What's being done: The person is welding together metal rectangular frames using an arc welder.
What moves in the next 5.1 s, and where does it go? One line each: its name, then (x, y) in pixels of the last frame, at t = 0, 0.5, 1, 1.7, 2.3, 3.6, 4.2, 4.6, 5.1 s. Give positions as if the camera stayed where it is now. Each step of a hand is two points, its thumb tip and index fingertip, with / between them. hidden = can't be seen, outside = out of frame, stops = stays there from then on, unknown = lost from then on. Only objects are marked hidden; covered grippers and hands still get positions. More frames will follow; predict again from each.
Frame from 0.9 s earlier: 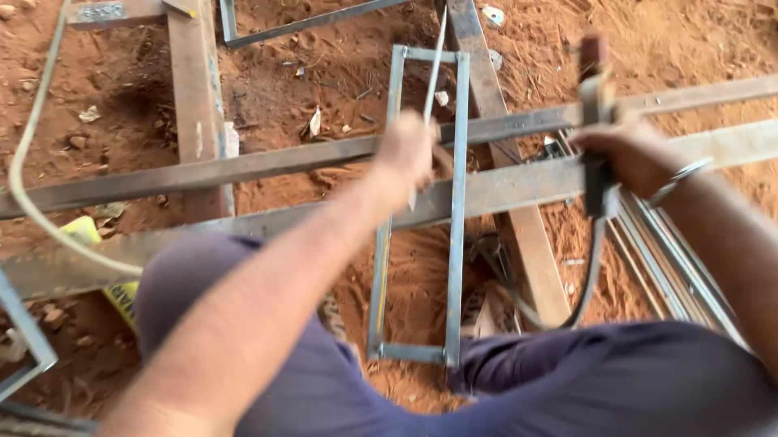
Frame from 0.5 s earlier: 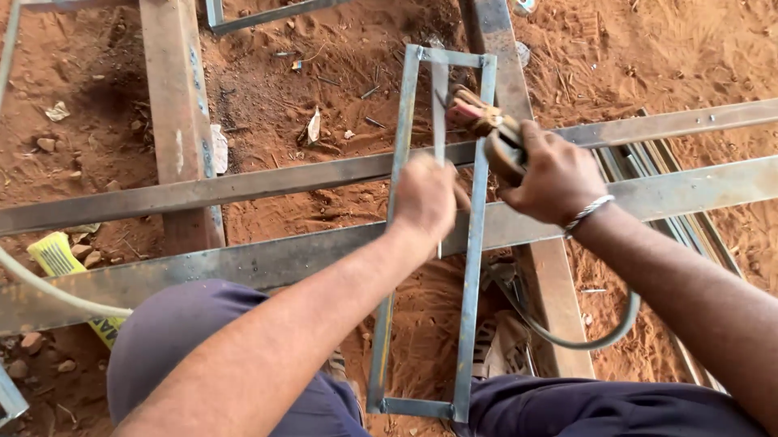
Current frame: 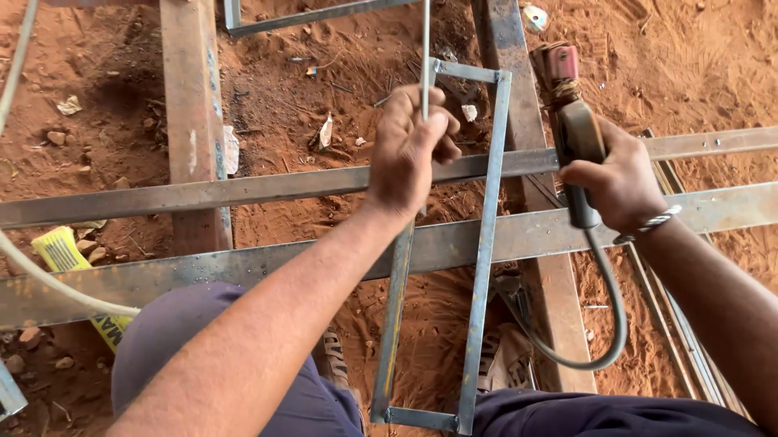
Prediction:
welding electrode holder: (574, 134) (560, 147) (567, 143) (570, 143) (560, 152) (552, 185) (577, 191) (665, 164) (687, 170)
thin grey welding rod: (425, 91) (417, 54) (435, 100) (409, 94) (375, 83) (361, 82) (421, 33) (683, 31) (706, 44)
rectangular steel frame: (445, 240) (445, 240) (445, 240) (445, 240) (445, 240) (445, 240) (445, 240) (450, 246) (464, 230)
left hand: (436, 106)/(441, 106) (410, 68)/(410, 99) (431, 108)/(391, 132) (416, 94)/(378, 116) (391, 78)/(355, 96) (341, 66)/(307, 101) (396, 105)/(337, 44) (440, 219)/(408, 212) (482, 171)/(468, 182)
right hand: (568, 172)/(576, 137) (587, 173)/(550, 159) (615, 165)/(551, 145) (614, 172)/(555, 146) (594, 186)/(553, 156) (547, 215)/(543, 190) (578, 204)/(568, 189) (687, 166)/(662, 156) (710, 171)/(683, 164)

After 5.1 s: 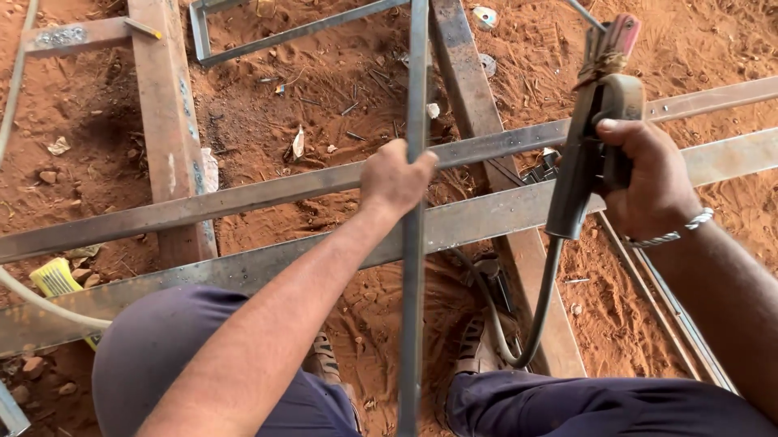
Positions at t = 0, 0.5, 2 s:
welding electrode holder: (593, 127) (642, 146) (497, 163)
thin grey welding rod: (583, 13) (582, 22) (412, 98)
rectangular steel frame: (415, 212) (435, 220) (423, 220)
left hand: (425, 156)/(414, 168) (476, 180)/(467, 171) (384, 253)/(376, 205)
right hand: (609, 125)/(592, 124) (645, 150)/(634, 138) (487, 222)/(517, 139)

